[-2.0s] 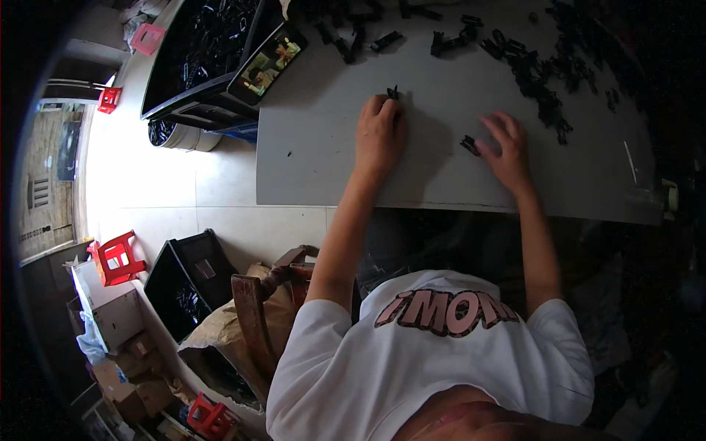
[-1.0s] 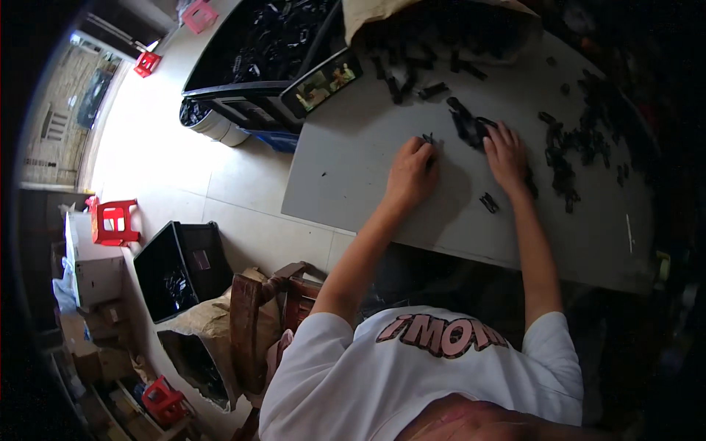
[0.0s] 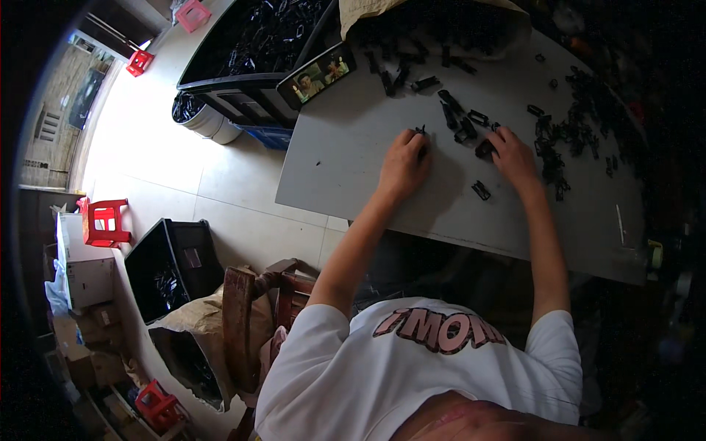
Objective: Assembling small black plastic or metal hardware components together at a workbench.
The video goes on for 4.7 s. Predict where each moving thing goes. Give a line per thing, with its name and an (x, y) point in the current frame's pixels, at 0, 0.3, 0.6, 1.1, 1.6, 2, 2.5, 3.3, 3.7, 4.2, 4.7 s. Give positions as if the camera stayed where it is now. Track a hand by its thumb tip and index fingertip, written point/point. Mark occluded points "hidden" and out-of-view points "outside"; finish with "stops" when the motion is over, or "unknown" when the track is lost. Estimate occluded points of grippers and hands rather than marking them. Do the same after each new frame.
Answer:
long black plastic clip body: (421, 135) (422, 135) (421, 134) (418, 132) (419, 132) (418, 133) (442, 187) (446, 201) (448, 203) (445, 201) (441, 202)
small black buckle frame: (481, 191) (481, 191) (481, 191) (481, 191) (481, 191) (481, 191) (481, 191) (482, 183) (480, 184) (460, 205) hidden
small black buckle frame: hidden hidden hidden (504, 164) (506, 164) (508, 196) (504, 197) (486, 191) (479, 201) (470, 214) hidden
left hand: (427, 156)/(426, 145) (427, 156)/(426, 146) (427, 155)/(426, 144) (425, 151)/(424, 142) (424, 152)/(424, 142) (422, 152)/(422, 140) (433, 190)/(434, 178) (442, 208)/(443, 193) (446, 209)/(448, 193) stops
right hand: (496, 151)/(489, 133) (485, 157)/(484, 137) (484, 151)/(492, 144) (510, 163)/(509, 163) (503, 161)/(509, 154) (510, 201)/(515, 209) (498, 198)/(508, 192) (480, 192)/(489, 179) (481, 192)/(489, 177) (464, 213)/(464, 197) (453, 218)/(453, 198)

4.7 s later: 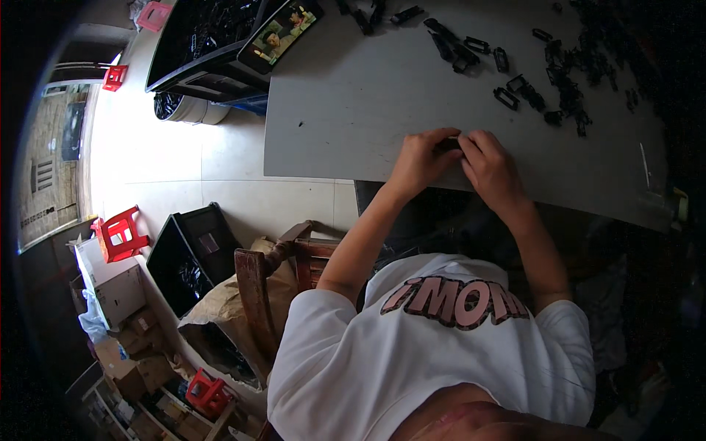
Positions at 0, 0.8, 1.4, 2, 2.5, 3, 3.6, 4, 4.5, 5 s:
long black plastic clip body: (448, 143) (448, 163) (450, 165) (442, 139) (473, 137) (473, 138) (475, 144) hidden hidden hidden
small black buckle frame: (534, 98) (534, 98) (540, 97) (521, 117) (497, 139) (496, 143) (493, 143) (490, 148) (502, 129) (506, 132)
left hand: (456, 153)/(457, 133) (449, 149)/(450, 146) (458, 152)/(455, 147) (459, 135)/(463, 128) (487, 140)/(490, 129) (486, 140)/(494, 133) (483, 151)/(489, 136) (475, 149)/(482, 136) (474, 143)/(484, 125) (459, 80)/(464, 62)
right hand: (464, 160)/(461, 138) (526, 110)/(525, 106) (532, 97)/(542, 84) (534, 112)/(527, 109) (508, 131)/(502, 140) (508, 137)/(499, 134) (507, 134)/(498, 132) (503, 149)/(499, 147) (512, 128)/(517, 126) (510, 104)/(514, 88)

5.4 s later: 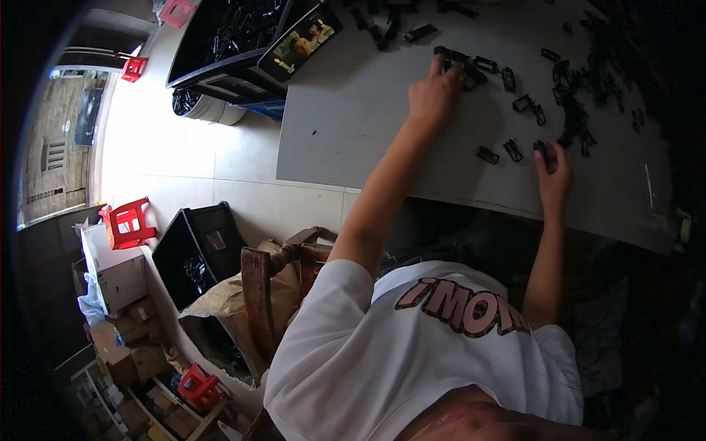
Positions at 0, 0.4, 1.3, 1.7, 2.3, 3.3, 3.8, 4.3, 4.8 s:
small black buckle frame: (513, 151) (510, 149) (487, 153) (470, 174) (478, 192) hidden hidden hidden hidden
small black buckle frame: (544, 153) (530, 152) (511, 162) hidden hidden hidden hidden hidden hidden
long black plastic clip body: (447, 66) (434, 86) (448, 147) (451, 171) (465, 184) hidden hidden hidden hidden
long black plastic clip body: (451, 55) (451, 55) (451, 55) (451, 55) (451, 55) (434, 87) (453, 151) (453, 152) (454, 163)
small black buckle frame: (522, 104) (522, 104) (522, 104) (522, 104) (522, 104) (510, 110) (523, 130) (524, 133) (506, 159)
left hand: (462, 86)/(461, 67) (441, 114)/(441, 92) (442, 151)/(444, 137) (458, 179)/(462, 162) (465, 190)/(473, 171) (431, 96)/(424, 84) (445, 159)/(443, 144) (448, 160)/(446, 145) (449, 171)/(451, 154)
right hand: (540, 152)/(548, 143) (523, 153)/(532, 144) (503, 165)/(509, 149) (480, 184)/(477, 164) (480, 202)/(484, 194) (522, 123)/(521, 114) (531, 141)/(531, 139) (521, 134)/(525, 126) (513, 153)/(519, 143)

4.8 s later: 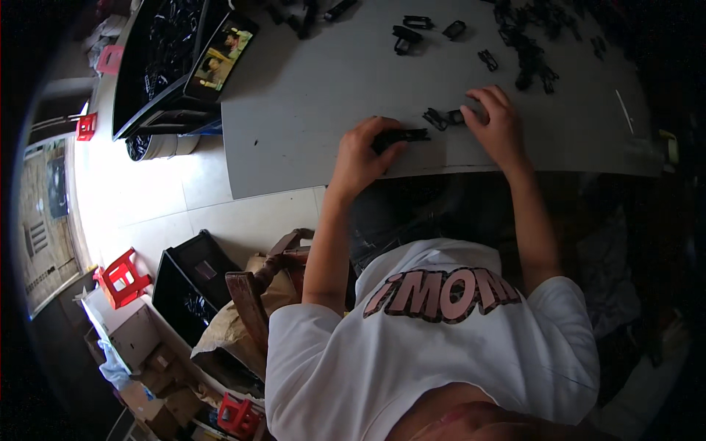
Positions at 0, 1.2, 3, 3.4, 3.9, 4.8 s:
small black buckle frame: (436, 119) (420, 135) hidden hidden hidden hidden
small black buckle frame: (461, 116) (436, 138) hidden hidden hidden hidden
bunch of black plastic clip bodies: hidden hidden outside (356, 82) (363, 91) (363, 91)
small black buckle frame: (488, 60) (488, 60) (488, 60) (468, 74) (459, 97) (456, 97)
small black buckle frame: (455, 30) (455, 30) (455, 30) (455, 30) (452, 30) (470, 101)
long black plastic clip body: hidden hidden hidden hidden (392, 114) (419, 144)
left hand: (402, 145)/(399, 127) (408, 144)/(406, 127) (344, 6)/outside (378, 106)/(375, 68) (379, 130)/(368, 102) (413, 154)/(413, 136)
right hand: (468, 107)/(472, 95) (436, 141)/(434, 123) (475, 131)/(479, 130) (468, 76)/(469, 65) (445, 32)/(452, 25) (466, 106)/(467, 89)

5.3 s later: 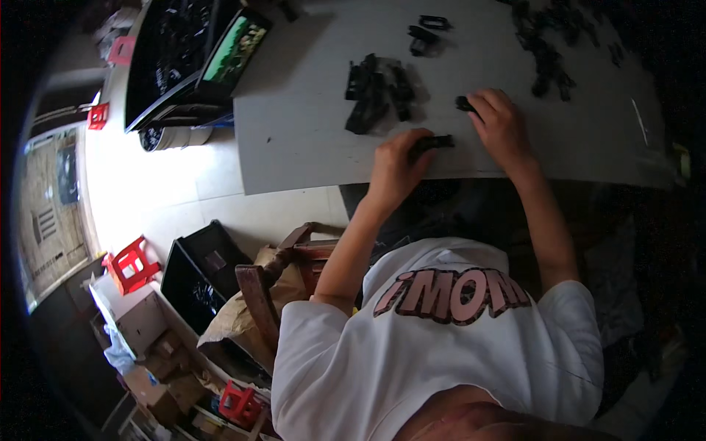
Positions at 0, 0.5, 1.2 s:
small black buckle frame: (463, 104) (446, 139) (447, 155)
small black buckle frame: (474, 125) (463, 145) hidden
right hand: (473, 115)/(471, 97) (457, 147)/(451, 128) (449, 164)/(456, 158)

